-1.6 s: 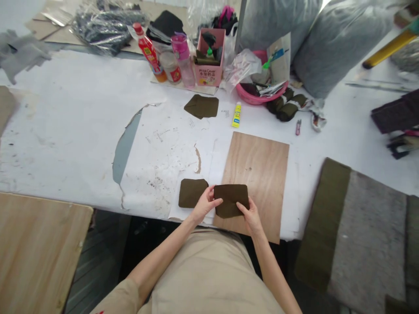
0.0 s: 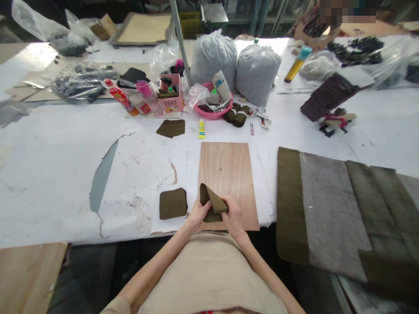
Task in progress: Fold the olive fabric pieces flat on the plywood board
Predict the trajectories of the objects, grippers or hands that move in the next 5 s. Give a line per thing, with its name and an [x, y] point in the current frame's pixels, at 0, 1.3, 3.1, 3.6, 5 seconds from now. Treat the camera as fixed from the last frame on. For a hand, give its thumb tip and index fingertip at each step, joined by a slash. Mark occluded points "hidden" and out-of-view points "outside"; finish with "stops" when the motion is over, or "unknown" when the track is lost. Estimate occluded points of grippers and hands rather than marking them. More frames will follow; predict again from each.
olive fabric piece: [213, 201] [226, 205] hidden [238, 247] [228, 217]
olive fabric piece: [213, 201] [226, 203] hidden [238, 247] [230, 207]
left hand: [214, 199]/[215, 200] [228, 204]/[226, 201] [210, 214]/[212, 213] [212, 214]/[213, 213] [228, 208]/[227, 203]
right hand: [220, 203]/[219, 200] [236, 206]/[232, 201] unknown

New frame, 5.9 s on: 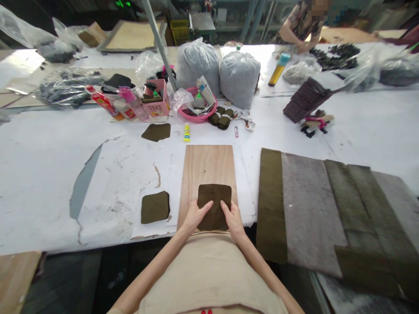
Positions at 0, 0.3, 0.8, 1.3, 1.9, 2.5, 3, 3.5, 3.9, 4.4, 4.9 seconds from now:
olive fabric piece: [214, 208] [212, 210] [208, 214] [205, 214] [201, 213] [199, 206] [203, 202] [200, 211] [197, 223] [196, 232] [195, 233]
olive fabric piece: [215, 202] [212, 204] [209, 203] [205, 202] [201, 196] [200, 193] [206, 191] [201, 201] [201, 201] [201, 201] [197, 201]
left hand: [213, 202]/[213, 199] [211, 204]/[212, 200] [206, 207]/[209, 200] [203, 206]/[206, 200] [200, 205]/[203, 197] [196, 200]/[200, 195] [202, 197]/[204, 195] [197, 211]/[192, 200] [190, 219]/[197, 214] [181, 231]/[192, 223] [178, 234]/[189, 225]
right hand: [223, 202]/[219, 197] [221, 203]/[218, 198] [220, 206]/[221, 199] [218, 205]/[222, 196] [211, 204]/[218, 197] [214, 210]/[204, 209] [214, 210]/[206, 209] [211, 218]/[204, 218] [204, 228]/[201, 223] [206, 214]/[204, 205] [206, 210]/[206, 212]

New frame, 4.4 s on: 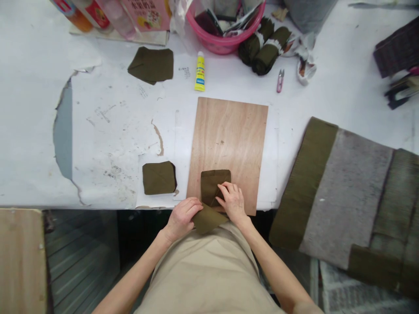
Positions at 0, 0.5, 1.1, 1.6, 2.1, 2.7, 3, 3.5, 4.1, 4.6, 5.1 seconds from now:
olive fabric piece: [209, 220] [207, 220] [208, 222] [209, 221] [210, 215] [216, 192] [216, 191] [218, 199] [216, 199] [218, 199] [221, 203]
left hand: [191, 215]/[204, 209] [188, 218]/[200, 211] [190, 218]/[200, 213] [192, 218]/[202, 213] [198, 211]/[207, 207] [207, 191]/[203, 194] [205, 189]/[201, 193] [211, 196]/[213, 192] [211, 198]/[213, 193] [211, 198]/[212, 193] [216, 198]/[214, 188]
right hand: [219, 196]/[218, 186] [220, 192]/[219, 193] [223, 191]/[222, 192] [220, 197]/[218, 192] [216, 227]/[213, 203] [227, 195]/[222, 193] [225, 194]/[223, 195] [225, 198]/[221, 194] [226, 198]/[222, 194] [227, 195]/[223, 193] [228, 195]/[224, 194]

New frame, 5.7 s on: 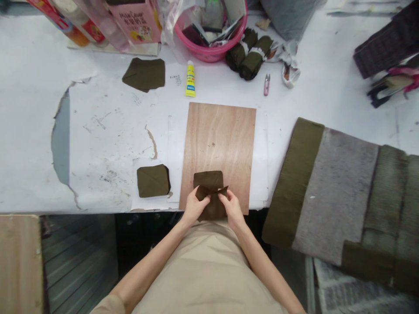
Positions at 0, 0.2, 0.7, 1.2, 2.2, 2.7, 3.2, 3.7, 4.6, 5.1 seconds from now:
olive fabric piece: [212, 203] [210, 200] [214, 198] [216, 195] [219, 194] [219, 197] [219, 202] [220, 200] [222, 199] [238, 189]
left hand: [211, 195]/[208, 190] [213, 196]/[211, 190] [215, 195]/[212, 190] [216, 193]/[214, 189] [219, 196]/[218, 193] [221, 196]/[218, 193] [223, 198]/[218, 191] [222, 197]/[221, 194] [223, 197]/[221, 194] [218, 193]/[216, 189]
right hand: [221, 196]/[216, 194] [222, 197]/[218, 197] [224, 197]/[220, 194] [226, 195]/[220, 194] [229, 196]/[224, 195] [230, 198]/[224, 195] [230, 199]/[224, 197] [231, 201]/[226, 196] [233, 200]/[228, 196] [248, 193]/[244, 189]

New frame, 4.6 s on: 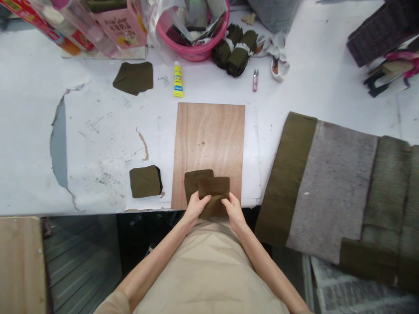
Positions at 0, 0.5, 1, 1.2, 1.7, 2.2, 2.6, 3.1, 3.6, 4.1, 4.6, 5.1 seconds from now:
olive fabric piece: [213, 197] [230, 187] [244, 180] stops
olive fabric piece: [194, 181] [194, 181] [194, 181] [195, 187] [195, 190] [197, 181] [193, 179] [191, 180] [186, 183] [163, 213] [146, 236] [153, 239]
left hand: [212, 195]/[211, 193] [207, 192]/[206, 187] [189, 183]/[192, 179] [191, 178]/[192, 175] [193, 179]/[192, 174] [195, 171]/[193, 169] [193, 168]/[192, 164] [194, 169]/[193, 166] [192, 172]/[192, 170] [193, 186]/[196, 178] [186, 194]/[193, 183] [186, 197]/[189, 184]
right hand: [222, 198]/[218, 194] [238, 190]/[235, 187] [233, 194]/[232, 183] [208, 196]/[201, 189] [204, 181]/[207, 172] [208, 175]/[212, 167] [204, 189]/[200, 183] [207, 182]/[204, 173] [201, 174]/[204, 171] [198, 186]/[197, 181] [198, 193]/[198, 184] [198, 192]/[198, 186]

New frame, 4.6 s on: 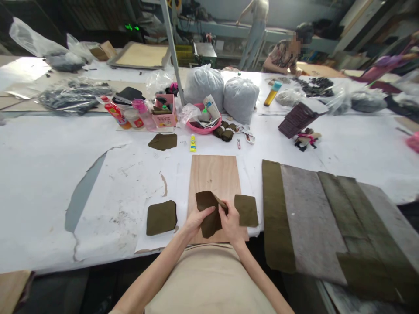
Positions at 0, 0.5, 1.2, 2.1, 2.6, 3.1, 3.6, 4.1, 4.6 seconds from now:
olive fabric piece: [210, 213] [214, 215] [213, 210] [210, 212] [207, 213] [205, 214] [203, 211] [206, 201] [206, 193]
left hand: [214, 207]/[214, 202] [214, 209]/[213, 202] [212, 207]/[212, 203] [212, 207]/[212, 203] [209, 206]/[209, 203] [207, 208]/[207, 205] [202, 209]/[204, 206] [202, 198]/[201, 196] [195, 188]/[194, 185]
right hand: [221, 206]/[219, 201] [220, 206]/[218, 205] [219, 206]/[216, 203] [218, 208]/[216, 203] [216, 208]/[214, 204] [210, 209]/[210, 203] [206, 208]/[206, 204] [210, 196]/[209, 196] [209, 194]/[208, 186]

